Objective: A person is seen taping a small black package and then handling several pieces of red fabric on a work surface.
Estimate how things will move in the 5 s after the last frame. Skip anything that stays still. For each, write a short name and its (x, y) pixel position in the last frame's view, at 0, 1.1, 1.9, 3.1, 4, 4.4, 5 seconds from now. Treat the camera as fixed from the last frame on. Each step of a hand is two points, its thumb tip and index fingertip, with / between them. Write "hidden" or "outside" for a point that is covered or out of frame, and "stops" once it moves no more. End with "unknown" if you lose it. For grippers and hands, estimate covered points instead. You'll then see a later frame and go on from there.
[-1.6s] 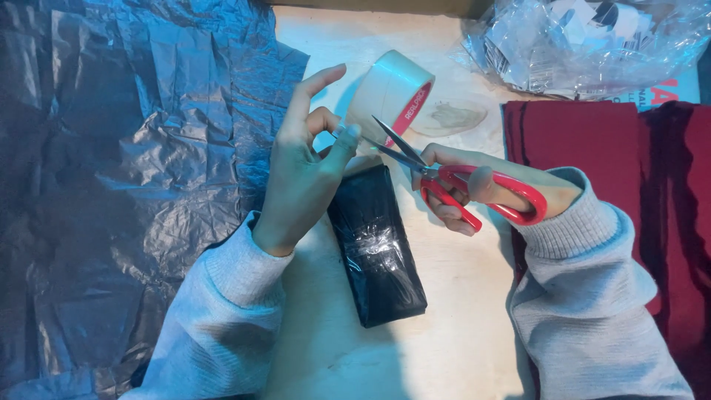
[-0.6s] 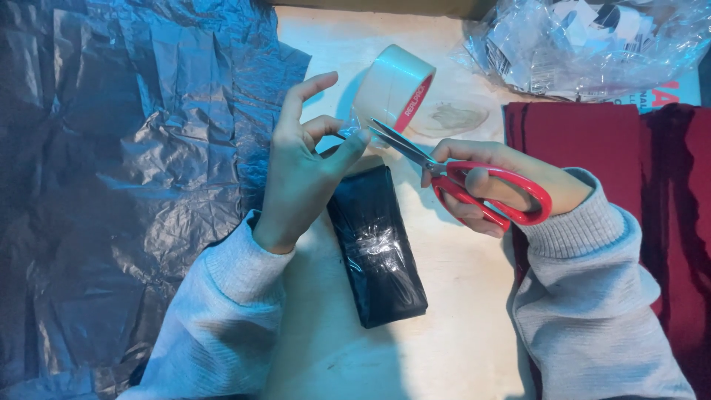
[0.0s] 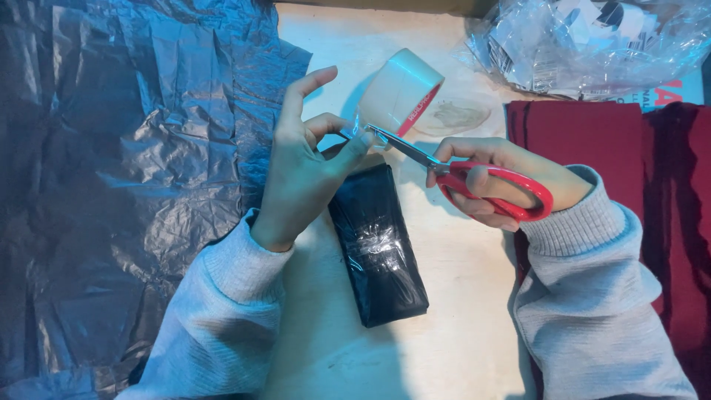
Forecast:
red-handled scissors: (458, 173) (503, 104) (453, 148) (459, 153) stops
roll of clear tape: (401, 92) (408, 94) (415, 94) (456, 77) stops
small black package: (378, 246) (378, 246) (378, 246) (378, 246) (378, 246) (380, 232) (371, 151)
strip of clear tape: (355, 130) (367, 139) (375, 143) (389, 149) (406, 150) (405, 144) (399, 157)
left hand: (375, 136)/(336, 72) (382, 147)/(375, 99) (384, 147)/(385, 103) (396, 158)/(396, 88) (389, 155)/(361, 94) (388, 232)/(376, 166) (363, 127)/(346, 59)
right hand: (456, 190)/(436, 190) (475, 102)/(498, 88) (421, 166)/(427, 116) (488, 130)/(513, 112) (426, 141)/(425, 150) (429, 137)/(421, 141) (423, 145)/(426, 157)

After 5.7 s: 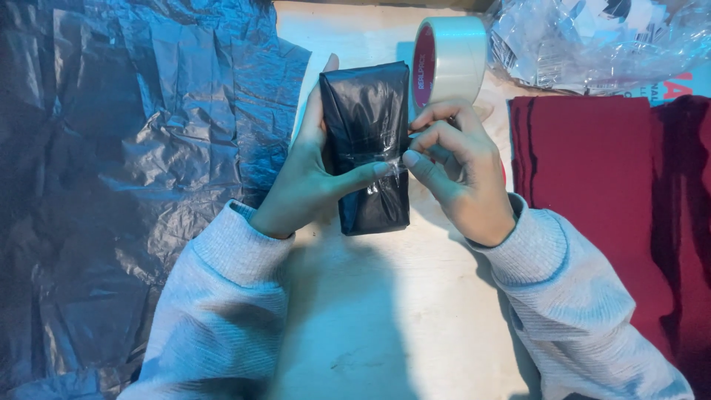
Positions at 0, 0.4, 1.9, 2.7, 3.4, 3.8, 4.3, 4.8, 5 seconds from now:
small black package: (368, 149) (369, 149) (360, 146) (355, 146) (371, 150) (369, 151) (367, 149) (392, 116) (376, 110)
left hand: (386, 165)/(334, 56) (384, 161)/(332, 56) (375, 171)/(316, 56) (374, 166)/(316, 61) (384, 173)/(336, 61) (382, 180)/(330, 66) (378, 173)/(320, 67) (354, 199)/(384, 117) (359, 136)/(361, 111)
right hand: (407, 153)/(414, 159) (407, 152)/(414, 158) (406, 149)/(413, 145) (464, 95)/(485, 86) (492, 94)/(494, 68) (408, 156)/(419, 106) (404, 161)/(408, 106) (399, 165)/(427, 125) (425, 149)/(455, 103)

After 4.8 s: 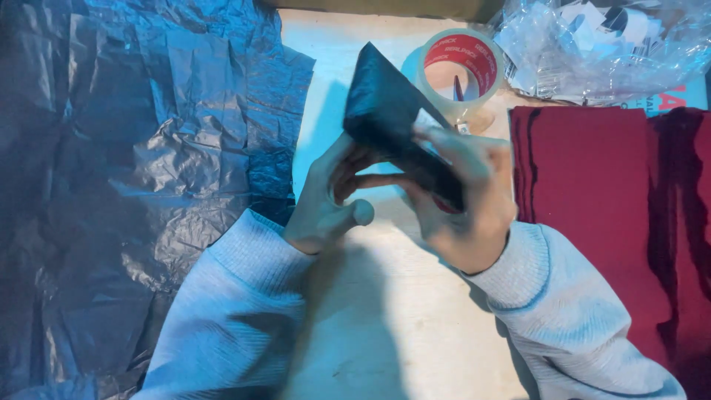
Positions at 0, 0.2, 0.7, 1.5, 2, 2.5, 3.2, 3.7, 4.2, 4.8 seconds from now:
small black package: (402, 128) (386, 122) (389, 131) (387, 165) (395, 112) (401, 147) (401, 155) (404, 136) stops
left hand: (365, 211)/(392, 127) (366, 146)/(368, 121) (382, 163)/(372, 130) (395, 173)/(336, 77) (369, 151)/(323, 78) (389, 168)/(339, 92) (373, 155)/(346, 107) (375, 162)/(317, 82) (390, 185)/(321, 74) (391, 176)/(331, 71)
right hand: (406, 175)/(437, 137) (435, 161)/(466, 116) (418, 162)/(468, 94) (408, 174)/(396, 139) (454, 141)/(476, 86) (427, 155)/(483, 79) (434, 145)/(474, 103) (430, 149)/(490, 76) (410, 177)/(495, 64) (409, 175)/(496, 52)

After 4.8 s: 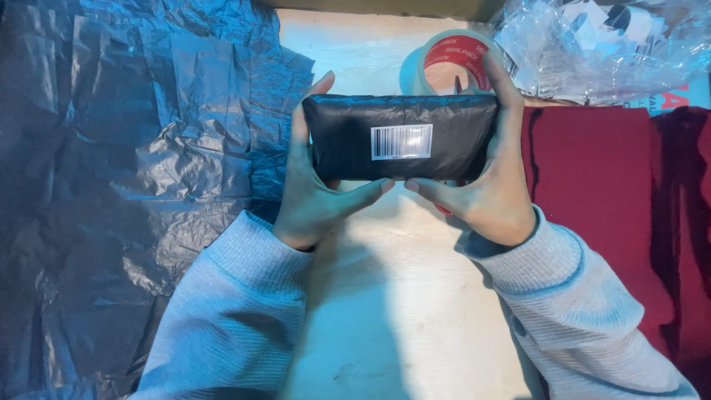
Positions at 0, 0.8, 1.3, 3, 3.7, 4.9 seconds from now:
small black package: (400, 138) (398, 147) (384, 135) outside outside hidden
red fabric piece: (587, 183) (587, 183) (587, 183) (587, 183) (587, 183) (563, 183)
left hand: (389, 180)/(328, 74) (377, 166)/(341, 107) (341, 140)/(315, 106) (265, 120)/(316, 87) (270, 123)/(321, 93) (348, 125)/(374, 139)
right hand: (408, 178)/(495, 54) (424, 157)/(475, 79) (455, 140)/(484, 76) outside outside (520, 123)/(559, 148)

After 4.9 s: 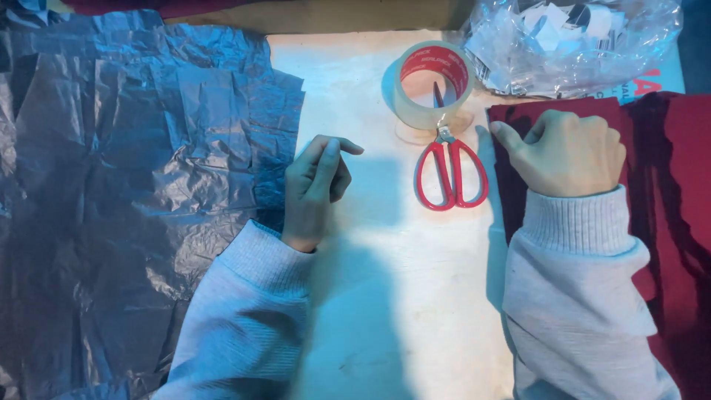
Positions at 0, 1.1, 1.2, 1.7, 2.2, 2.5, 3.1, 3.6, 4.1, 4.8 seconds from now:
red fabric piece: (533, 178) (505, 197) (436, 215) (386, 186) (388, 184) (339, 213) (340, 213) (339, 197) (324, 170) (229, 210)
red fabric piece: hidden hidden hidden hidden hidden hidden hidden (393, 98) (388, 243) (379, 204)
left hand: (332, 144)/(357, 154) (335, 155)/(368, 159) (328, 160)/(374, 153) (275, 149)/(311, 141) (298, 149)/(318, 118) (303, 156)/(331, 126) (292, 164)/(327, 140) (325, 140)/(317, 126) (383, 198)/(290, 115) (318, 143)/(322, 122)
right hand: (494, 125)/(533, 144) (500, 148)/(539, 180) (426, 167)/(438, 184) (283, 136)/(291, 143) (312, 142)/(318, 149) (333, 112)/(335, 160) (332, 132)/(325, 141) (389, 117)/(385, 154) (371, 111)/(360, 124) (378, 166)/(379, 144)

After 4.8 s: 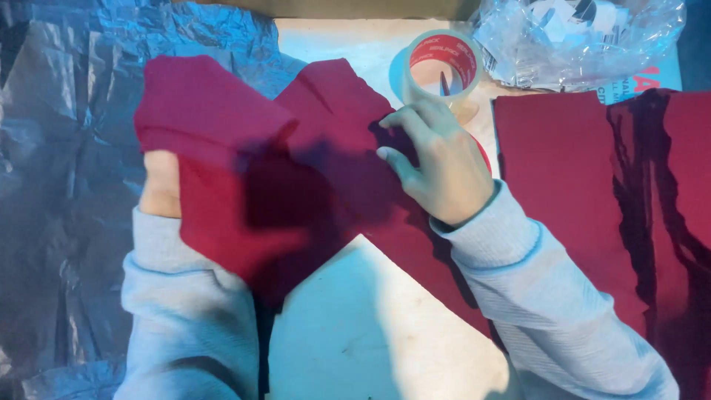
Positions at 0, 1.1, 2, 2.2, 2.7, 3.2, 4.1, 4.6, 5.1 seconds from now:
red fabric piece: (239, 178) (340, 187) (358, 184) (357, 180) (361, 188) (348, 163) (358, 127) stops
red fabric piece: (383, 189) (521, 202) (573, 180) stops
left hand: (323, 127)/(328, 107) (332, 131)/(351, 126) (324, 119)/(371, 112) (315, 112)/(278, 106) (322, 124)/(313, 88) (255, 91)/(264, 65) (325, 122)/(321, 111) (345, 140)/(352, 157) (349, 140)/(359, 159)
right hand: (383, 152)/(385, 130) (528, 122)/(533, 104) (424, 137)/(396, 191) (426, 140)/(377, 142) (402, 207)/(389, 203) (404, 205)/(472, 203) (474, 137)/(497, 124) (411, 173)/(407, 169) (404, 216)/(402, 205)

